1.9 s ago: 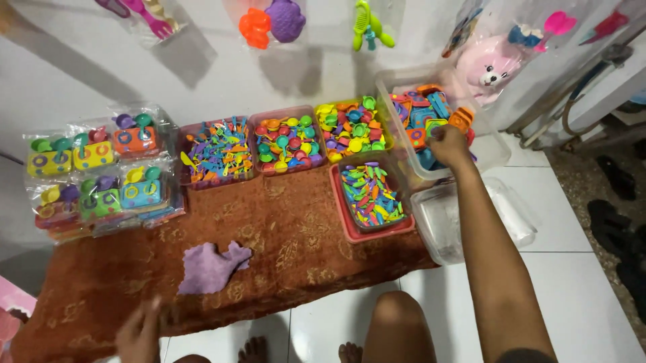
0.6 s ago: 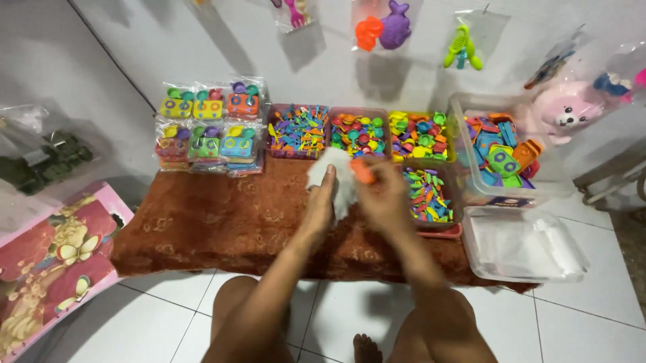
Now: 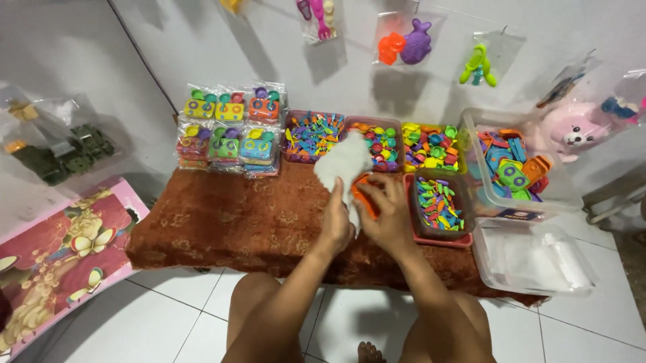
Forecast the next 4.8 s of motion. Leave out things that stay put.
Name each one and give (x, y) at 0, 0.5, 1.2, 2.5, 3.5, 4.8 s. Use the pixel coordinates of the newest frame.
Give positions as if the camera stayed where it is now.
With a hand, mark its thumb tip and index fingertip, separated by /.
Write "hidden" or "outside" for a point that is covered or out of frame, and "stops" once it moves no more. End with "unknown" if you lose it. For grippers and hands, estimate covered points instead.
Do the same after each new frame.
purple and white cloth: (344, 169) (340, 173) (352, 153) (340, 167) (331, 175) (330, 183)
orange toy stove with purple burners: (364, 197) (341, 184) (351, 173) (327, 175) hidden (315, 177)
left hand: (334, 176)/(350, 172) (313, 166)/(347, 163) (343, 162)/(348, 170) (307, 150)/(345, 149) (309, 136)/(334, 145) (296, 155)/(333, 163)
right hand: (352, 203)/(355, 189) (339, 196)/(340, 178) (348, 170)/(373, 151) (332, 200)/(329, 202) (314, 215)/(332, 212) (319, 215)/(334, 220)

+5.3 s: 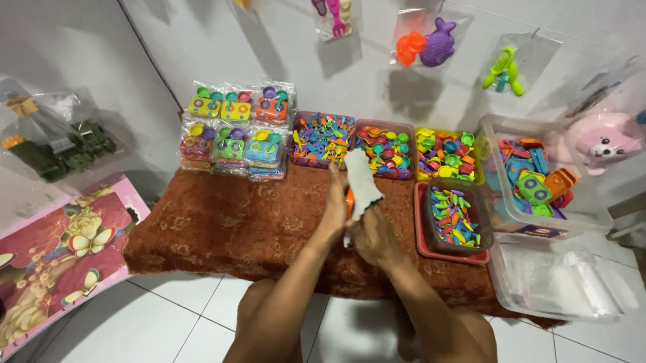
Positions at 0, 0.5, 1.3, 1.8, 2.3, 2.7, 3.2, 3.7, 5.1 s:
purple and white cloth: (360, 187) (352, 189) (366, 188) (356, 186) (366, 183) (342, 196) (341, 197) (347, 195) (357, 192)
orange toy stove with purple burners: (349, 200) (346, 197) (341, 194) (340, 201) (342, 193) (322, 188) (327, 185) (328, 195) (342, 204)
left hand: (331, 166)/(353, 165) (322, 164)/(360, 172) (302, 171)/(350, 174) (311, 171)/(355, 183) (300, 168)/(347, 169) (296, 167)/(334, 168) (297, 165)/(341, 169) (303, 164)/(347, 166) (314, 168)/(348, 172)
right hand: (347, 225)/(353, 219) (337, 230)/(351, 223) (349, 224)/(359, 220) (339, 212)/(351, 213) (355, 209)/(359, 223) (334, 229)/(347, 245) (333, 228)/(346, 243) (345, 218)/(346, 231) (354, 207)/(362, 222)

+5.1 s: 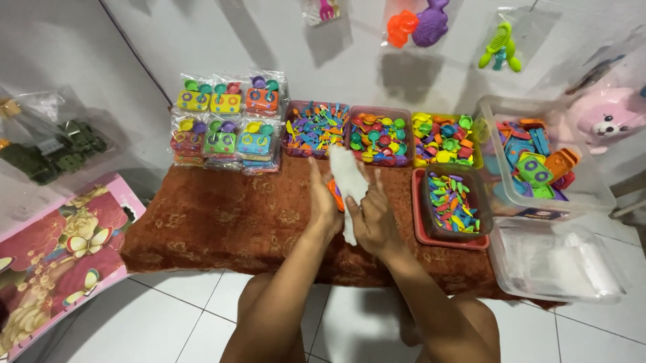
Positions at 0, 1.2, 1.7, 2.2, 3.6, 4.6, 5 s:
purple and white cloth: (349, 182) (362, 187) (409, 172) (387, 164) (378, 175) (372, 169) (368, 170)
orange toy stove with purple burners: (336, 194) (330, 172) (351, 175) (362, 176) (360, 176) (356, 177) (354, 176)
left hand: (305, 158)/(342, 160) (296, 156)/(323, 148) (350, 165)/(341, 151) (376, 181)/(372, 159) (365, 183)/(367, 165) (366, 185)/(364, 175) (364, 183)/(357, 171)
right hand: (346, 197)/(355, 212) (374, 190)/(360, 190) (432, 171)/(418, 173) (386, 177)/(388, 170) (376, 184)/(373, 200) (371, 186)/(361, 193) (369, 185)/(363, 207)

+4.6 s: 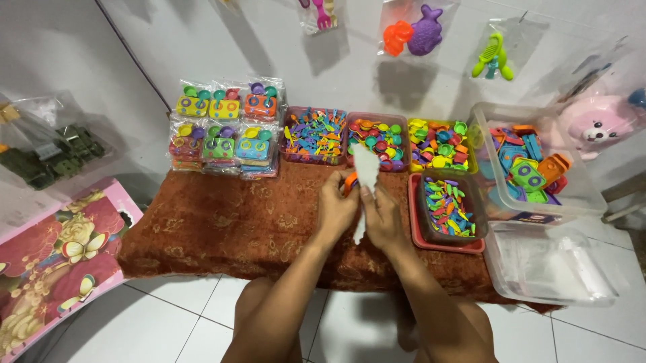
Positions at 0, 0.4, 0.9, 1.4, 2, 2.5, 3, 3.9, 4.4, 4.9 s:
purple and white cloth: (365, 173) (362, 175) (353, 177) (354, 177) (361, 170) (352, 176) (359, 170) (367, 170) (356, 166) (353, 176)
left hand: (360, 189)/(358, 179) (359, 188)/(351, 176) (354, 192)/(353, 177) (356, 197)/(342, 169) (361, 193)/(363, 184) (358, 187)/(362, 194) (364, 191)/(365, 190) (359, 190)/(355, 156) (340, 170)/(344, 152) (345, 169)/(348, 154)
right hand: (364, 190)/(355, 197) (363, 189)/(358, 211) (361, 192)/(360, 212) (362, 196)/(354, 201) (370, 187)/(363, 163) (366, 192)/(357, 167) (372, 185)/(361, 169) (372, 186)/(364, 168) (357, 195)/(350, 173) (348, 199)/(344, 175)

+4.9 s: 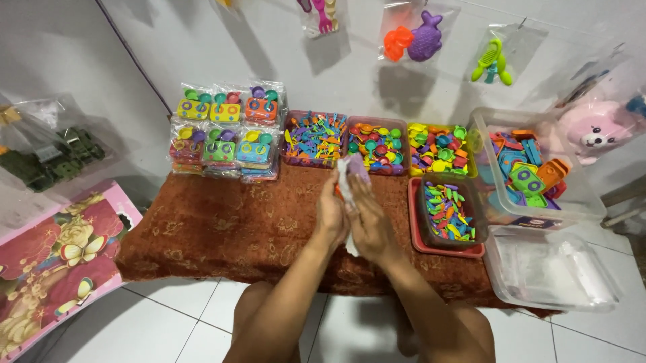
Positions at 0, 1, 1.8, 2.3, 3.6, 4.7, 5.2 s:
purple and white cloth: (351, 179) (345, 193) (369, 183) (383, 182) (361, 169) (377, 179) (374, 184)
orange toy stove with purple burners: (338, 189) hidden (362, 187) hidden (354, 192) (364, 171) (361, 192)
left hand: (343, 173)/(347, 157) (338, 181)/(351, 181) (355, 180)/(363, 161) (373, 193)/(382, 169) (347, 174)/(360, 196) (364, 184)/(367, 163) (356, 178)/(361, 172)
right hand: (347, 203)/(343, 179) (351, 220)/(350, 186) (368, 199)/(366, 181) (375, 188)/(371, 175) (361, 196)/(360, 171) (379, 181)/(370, 203) (381, 179)/(370, 165)

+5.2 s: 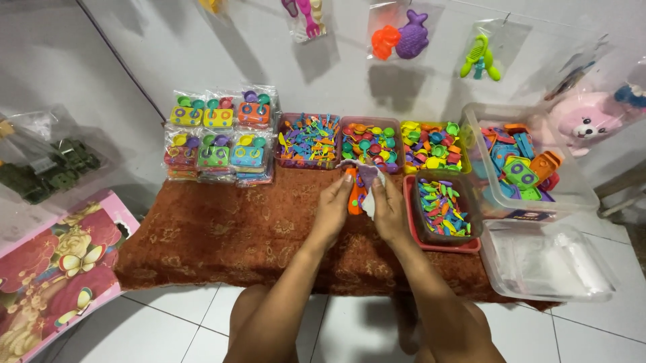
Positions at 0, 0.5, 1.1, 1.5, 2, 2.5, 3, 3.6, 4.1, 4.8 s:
purple and white cloth: (367, 184) (337, 173) (325, 184) (329, 182) (350, 177) (375, 185) (394, 192) (367, 208) (367, 198) (368, 212)
orange toy stove with purple burners: (355, 192) (337, 194) (324, 186) (316, 180) (349, 197) (362, 194) (371, 173) (365, 177) (340, 169) (353, 178)
left hand: (349, 177)/(355, 171) (322, 169)/(337, 179) (308, 169)/(321, 169) (306, 172)/(315, 170) (343, 177)/(358, 179) (370, 204)/(362, 166) (379, 205)/(350, 162) (351, 184)/(366, 157) (320, 172)/(335, 159) (338, 185)/(347, 166)
right hand: (374, 178)/(363, 165) (349, 200)/(341, 177) (333, 212)/(326, 188) (338, 207)/(334, 180) (355, 190)/(345, 171) (375, 182)/(369, 199) (387, 175)/(389, 180) (358, 195)/(368, 198) (369, 193)/(374, 192) (376, 196)/(373, 178)

